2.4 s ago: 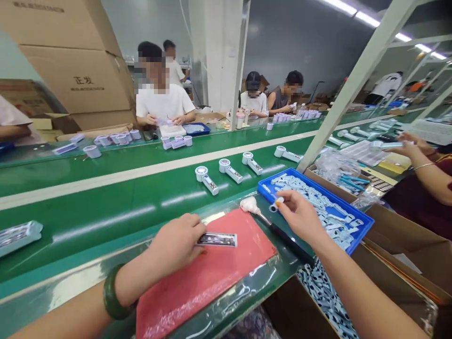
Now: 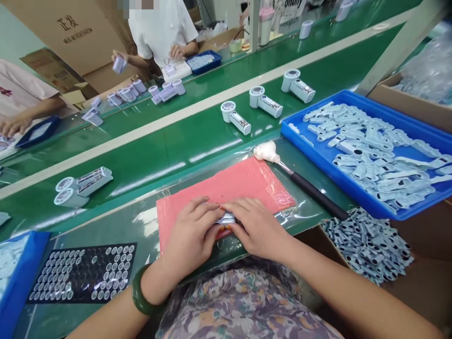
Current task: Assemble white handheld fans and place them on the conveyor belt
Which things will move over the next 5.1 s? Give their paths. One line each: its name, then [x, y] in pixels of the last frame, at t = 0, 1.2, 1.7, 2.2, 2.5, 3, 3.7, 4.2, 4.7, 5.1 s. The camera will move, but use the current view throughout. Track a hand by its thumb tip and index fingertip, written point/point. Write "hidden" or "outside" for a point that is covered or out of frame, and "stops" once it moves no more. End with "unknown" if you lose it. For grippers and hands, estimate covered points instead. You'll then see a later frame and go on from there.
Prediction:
white handheld fan: [223, 219] [186, 132] [213, 120] stops
white handheld fan: [85, 190] hidden [104, 182] [103, 179] [153, 193] [194, 208] [174, 214] [186, 233] [199, 228] [188, 164]
white handheld fan: [82, 179] hidden [96, 173] [90, 171] [87, 168] stops
small pale blue cover plate: hidden hidden hidden [330, 137] [240, 189] [230, 192] [205, 212] [208, 227] [210, 226] hidden
left hand: [218, 225]/[225, 215] [176, 124]/[186, 125] [103, 172]/[94, 171] [107, 187]/[102, 183] [163, 198]/[165, 190] [202, 218]/[204, 204] [200, 213]/[205, 212] [202, 235]/[206, 229] [203, 234]/[211, 224] [179, 169]/[191, 166]
right hand: [232, 224]/[220, 210] [331, 144]/[323, 139] unknown

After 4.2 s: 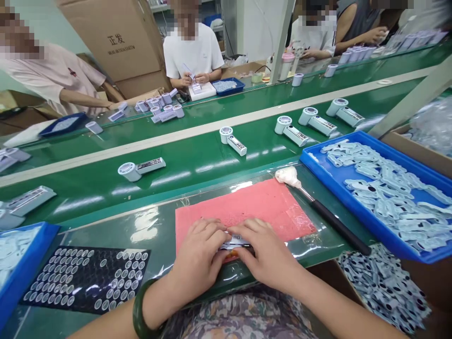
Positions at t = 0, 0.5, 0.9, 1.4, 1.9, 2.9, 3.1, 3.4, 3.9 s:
white handheld fan: [230, 245] [240, 241] [222, 176] [209, 139] stops
white handheld fan: [141, 169] [141, 169] [141, 169] [163, 173] [183, 178] [228, 225] [231, 235] [230, 238] [228, 238]
small pale blue cover plate: hidden hidden hidden [328, 153] [304, 170] [232, 222] [232, 238] hidden hidden
left hand: [227, 249]/[232, 243] [228, 248]/[236, 238] [206, 179]/[216, 177] unknown
right hand: [239, 246]/[226, 233] [238, 248]/[229, 232] [306, 195]/[296, 185] [326, 153]/[329, 151] [307, 171]/[306, 167] [238, 219]/[237, 223] [239, 237]/[233, 217] [239, 242]/[227, 228] [237, 244]/[230, 227]

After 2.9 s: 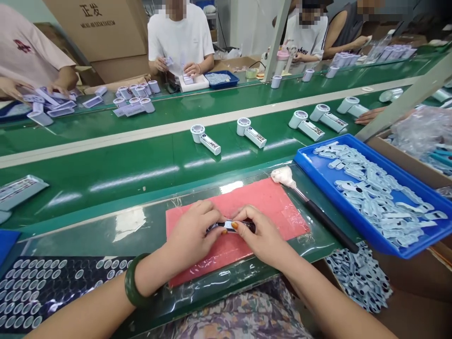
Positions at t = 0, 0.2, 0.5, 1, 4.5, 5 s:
white handheld fan: [222, 227] [225, 236] [223, 240] [220, 238] [212, 149] [212, 149]
small pale blue cover plate: [229, 225] [229, 242] hidden hidden hidden hidden
left hand: [222, 226]/[225, 227] [223, 245]/[228, 237] [219, 248]/[229, 238] [223, 249]/[230, 237] unknown
right hand: [236, 222]/[235, 226] [236, 241]/[230, 220] [236, 246]/[224, 231] [234, 248]/[226, 231] unknown

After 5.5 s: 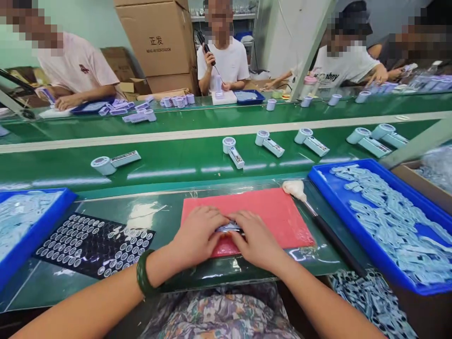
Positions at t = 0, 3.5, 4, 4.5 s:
white handheld fan: [227, 229] [218, 144] stops
white handheld fan: [114, 162] [222, 216] stops
left hand: [222, 233]/[230, 226] [215, 218]/[221, 211] [222, 218]/[224, 207] [220, 213]/[220, 215]

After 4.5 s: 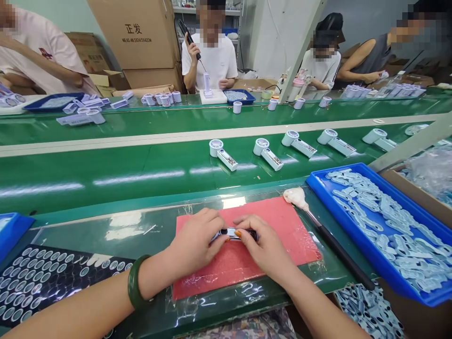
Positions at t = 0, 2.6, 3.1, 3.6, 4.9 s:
white handheld fan: [226, 234] [205, 156] stops
white handheld fan: hidden outside outside [124, 178] hidden
white handheld fan: hidden outside outside [149, 162] [149, 162]
left hand: [226, 234]/[226, 235] [3, 191]/outside outside/[27, 173] [131, 183]/[137, 176] unknown

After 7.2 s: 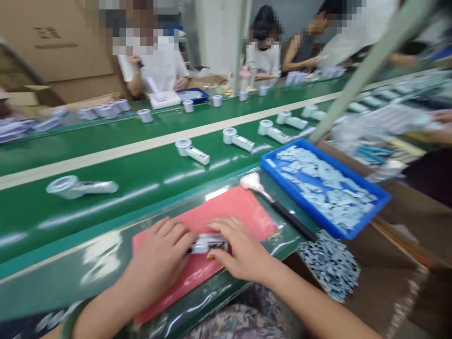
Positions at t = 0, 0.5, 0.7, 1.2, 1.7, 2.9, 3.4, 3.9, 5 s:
white handheld fan: [203, 245] [167, 181] [153, 158] stops
white handheld fan: [81, 186] [110, 195] [119, 198] [138, 203] [188, 238] [191, 237] [189, 239] [193, 249] hidden
small pale blue cover plate: hidden hidden hidden [237, 226] [203, 230] [192, 234] [191, 235] [192, 249] hidden
right hand: [214, 247]/[209, 226] [312, 184]/[306, 176] [312, 179]/[306, 172] [242, 224]/[240, 229] [212, 234]/[211, 234] [197, 234]/[193, 235] [199, 237]/[193, 238] [196, 252]/[189, 242] [301, 176]/[299, 169]

